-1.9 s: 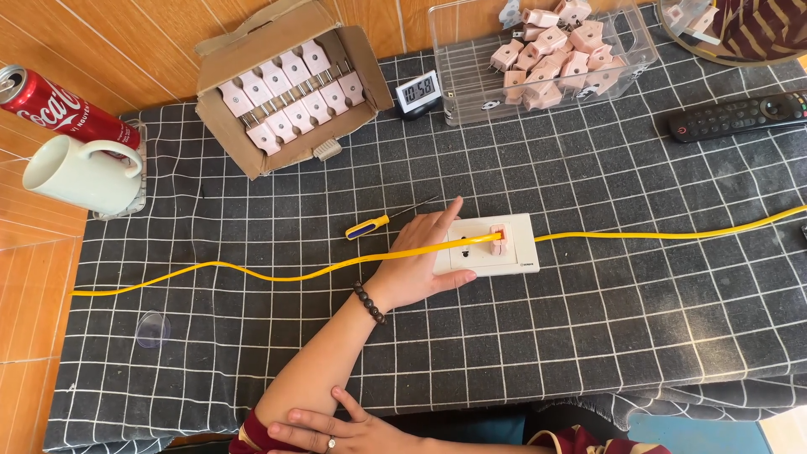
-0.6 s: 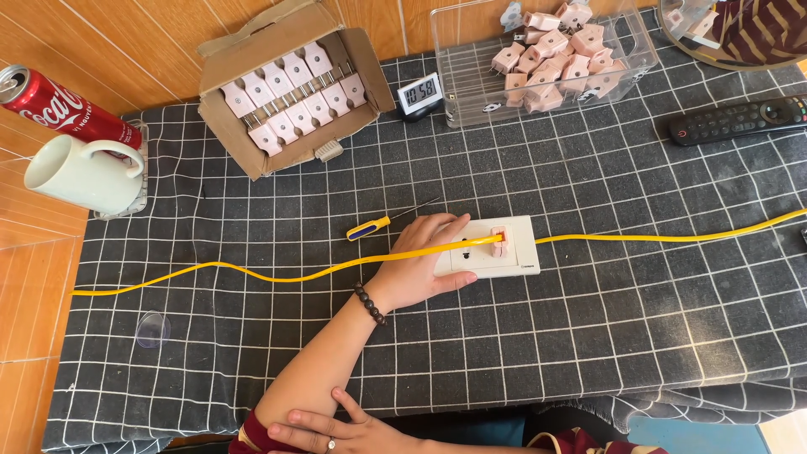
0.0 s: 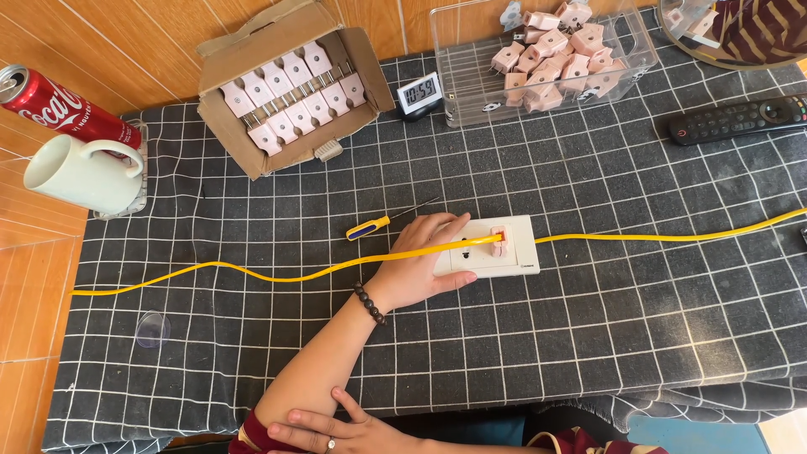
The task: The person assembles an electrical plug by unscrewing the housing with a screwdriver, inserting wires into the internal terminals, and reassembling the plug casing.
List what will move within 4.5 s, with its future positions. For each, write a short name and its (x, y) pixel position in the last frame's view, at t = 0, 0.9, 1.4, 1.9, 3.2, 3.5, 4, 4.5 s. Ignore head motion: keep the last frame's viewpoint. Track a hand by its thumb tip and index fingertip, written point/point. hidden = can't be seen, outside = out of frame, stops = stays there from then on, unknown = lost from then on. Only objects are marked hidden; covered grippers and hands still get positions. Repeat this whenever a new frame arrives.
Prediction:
white double power socket: (490, 247) (489, 255) (584, 213) (615, 212) stops
loose yellow cable: (290, 279) (284, 281) (243, 259) (254, 265) (286, 266) stops
yellow-handled screwdriver: (382, 222) (382, 222) (382, 222) (382, 222) (427, 244) (441, 239) stops
pink plug casing: (498, 242) (500, 247) (451, 231) (469, 236) (517, 222) (517, 222) (517, 222) (524, 221)
left hand: (471, 277)/(468, 218) (488, 304)/(509, 272) (473, 272)/(466, 220) (491, 294)/(479, 227) (431, 244)/(439, 231) (429, 239)/(451, 223) (435, 247)/(453, 244) (440, 241)/(447, 222)
right hand: outside/(275, 448) (499, 293)/(500, 222) (565, 238)/(621, 203) (509, 242)/(489, 268) (524, 231)/(513, 199) (525, 231)/(513, 198) (521, 231)/(516, 198) (509, 240)/(533, 201)

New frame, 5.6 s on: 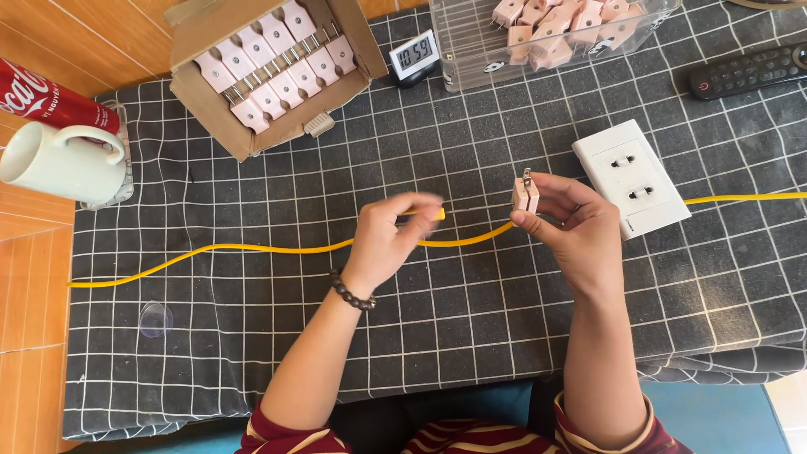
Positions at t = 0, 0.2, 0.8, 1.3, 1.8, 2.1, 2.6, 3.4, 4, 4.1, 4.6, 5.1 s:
yellow-handled screwdriver: (438, 214) (438, 207) (439, 212) (439, 209) (435, 215) (437, 209) (436, 222) (451, 261) (452, 251) (452, 258) (434, 213) (434, 215)
pink plug casing: (525, 195) (526, 195) (528, 194) (531, 195) (526, 197) (528, 196) (524, 200) (530, 221) (548, 192) (544, 182) stops
pink plug cover half: hidden hidden hidden hidden hidden hidden hidden (505, 213) (523, 198) (516, 195) stops
metal plug prong: hidden hidden hidden hidden hidden hidden hidden (522, 186) (511, 172) (518, 181) stops
left hand: (436, 208)/(443, 202) (432, 202)/(443, 196) (441, 219)/(446, 187) (439, 217)/(446, 187) (422, 199)/(436, 204) (436, 213)/(444, 190) (429, 205)/(441, 201) (465, 265)/(468, 255) (459, 254)/(462, 242) (460, 258)/(463, 247) (432, 219)/(441, 197) (429, 219)/(443, 200)
right hand: (509, 217)/(532, 174) (512, 218)/(534, 175) (511, 215)/(535, 173) (510, 216)/(535, 174) (505, 218)/(528, 178) (506, 216)/(531, 176) (500, 220)/(524, 179) (545, 191)/(506, 182) (541, 184)/(532, 168) (528, 186)/(522, 178) (534, 199)/(533, 197) (534, 197)/(533, 195)

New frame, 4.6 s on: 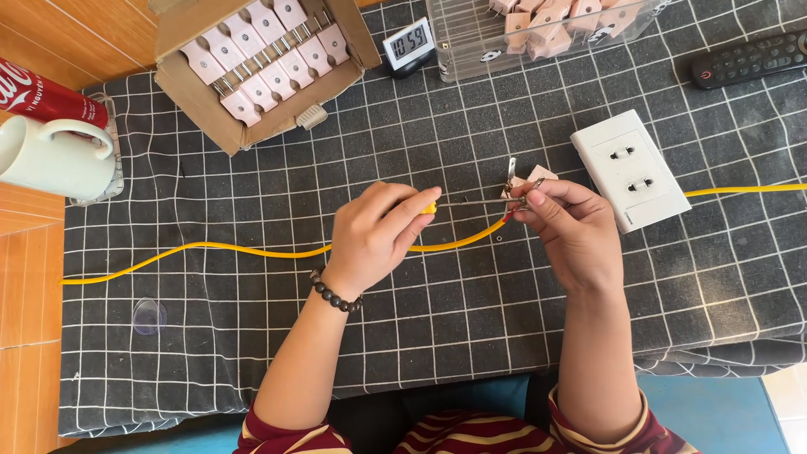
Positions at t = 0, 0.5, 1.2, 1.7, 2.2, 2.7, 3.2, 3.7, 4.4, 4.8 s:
yellow-handled screwdriver: (430, 208) (430, 210) (434, 206) (433, 210) (443, 243) (441, 239) (447, 258) (432, 214) stops
pink plug casing: (542, 177) (542, 177) (542, 177) (542, 177) (542, 177) (557, 167) (573, 164) stops
pink plug cover half: (514, 189) (514, 189) (514, 189) (514, 189) (514, 189) (534, 173) (554, 169) stops
metal plug prong: (532, 190) (532, 190) (530, 189) (519, 191) (540, 178) (525, 179) (509, 180) stops
metal plug prong: (511, 173) (514, 175) (514, 174) (505, 176) (496, 169) (490, 160) (516, 195) stops
left hand: (428, 213)/(437, 191) (425, 214)/(439, 194) (429, 211)/(441, 193) (427, 205)/(428, 210) (454, 247)/(454, 240) (453, 241)/(453, 234) (454, 259)/(456, 253) (429, 218)/(438, 203) (419, 210)/(434, 197) (417, 206)/(427, 206)
right hand: (532, 192)/(531, 190) (532, 190)/(531, 188) (527, 191)/(532, 187) (517, 193)/(520, 188) (542, 180)/(543, 179) (514, 205)/(514, 200) (520, 191)/(509, 180) (524, 198)/(516, 190) (523, 198)/(519, 191) (515, 197)/(516, 191)

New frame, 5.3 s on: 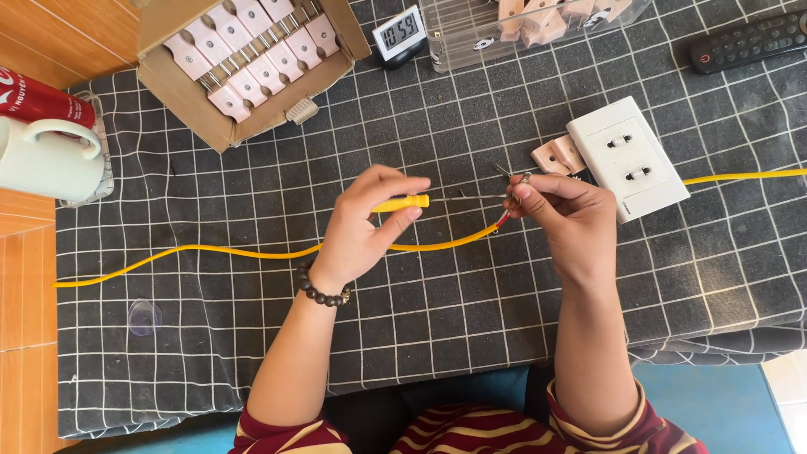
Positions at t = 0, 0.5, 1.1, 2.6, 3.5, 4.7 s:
loose yellow cable: (274, 256) (272, 252) (272, 244) (245, 210) stops
yellow-handled screwdriver: (420, 201) (436, 242) (435, 234) (447, 260) (436, 251) (435, 251)
pink plug casing: (569, 154) (569, 154) (569, 154) (569, 154) (569, 154) (546, 183)
pink plug cover half: (550, 160) (550, 160) (550, 160) (550, 160) (513, 193) (504, 196)
metal plug prong: (517, 187) (520, 186) (527, 181) (470, 235) (461, 232) (459, 232)
left hand: (417, 205)/(427, 181) (443, 247)/(444, 236) (433, 230)/(438, 219) (453, 237)/(473, 230) (445, 230)/(455, 224) (442, 231)/(452, 225)
right hand: (514, 187)/(516, 182) (521, 182)/(522, 178) (541, 173)/(529, 180) (465, 239)/(459, 229) (524, 186)/(531, 169) (538, 197)/(553, 180)

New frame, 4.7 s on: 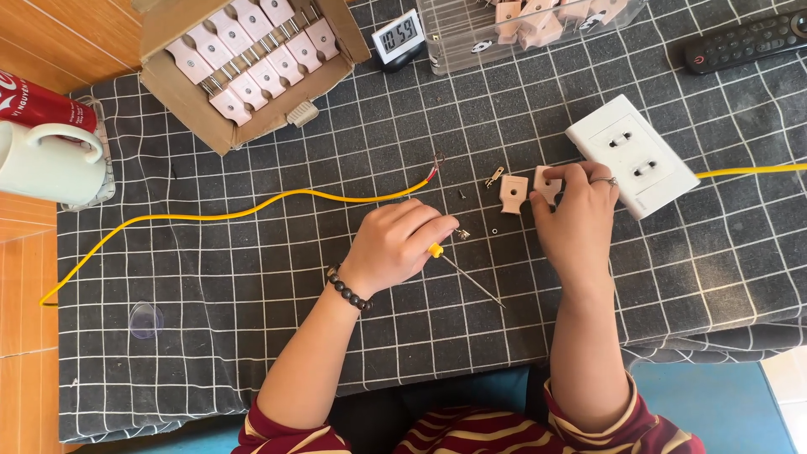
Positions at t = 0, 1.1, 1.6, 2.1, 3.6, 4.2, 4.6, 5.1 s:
yellow-handled screwdriver: (438, 252) (434, 252) (425, 255) (433, 256) (433, 209) (433, 203) stops
pink plug casing: (547, 184) (532, 189) (489, 220) (479, 240) (529, 183) stops
metal plug prong: (462, 233) (468, 237) (471, 235) (472, 237) (514, 166) (514, 167) (514, 170) (520, 163)
left hand: (444, 233)/(454, 226) (452, 232)/(462, 229) (453, 232)/(464, 229) (457, 231)/(466, 229) (421, 214)/(431, 206) (436, 211)/(435, 191) (421, 206)/(433, 193) (428, 207)/(442, 191)
right hand: (538, 198)/(553, 182) (547, 190)/(526, 161) (471, 232)/(467, 233) (460, 252)/(480, 276) (515, 184)/(519, 173) (517, 187)/(522, 178) (518, 186)/(522, 177) (518, 178)/(515, 185)

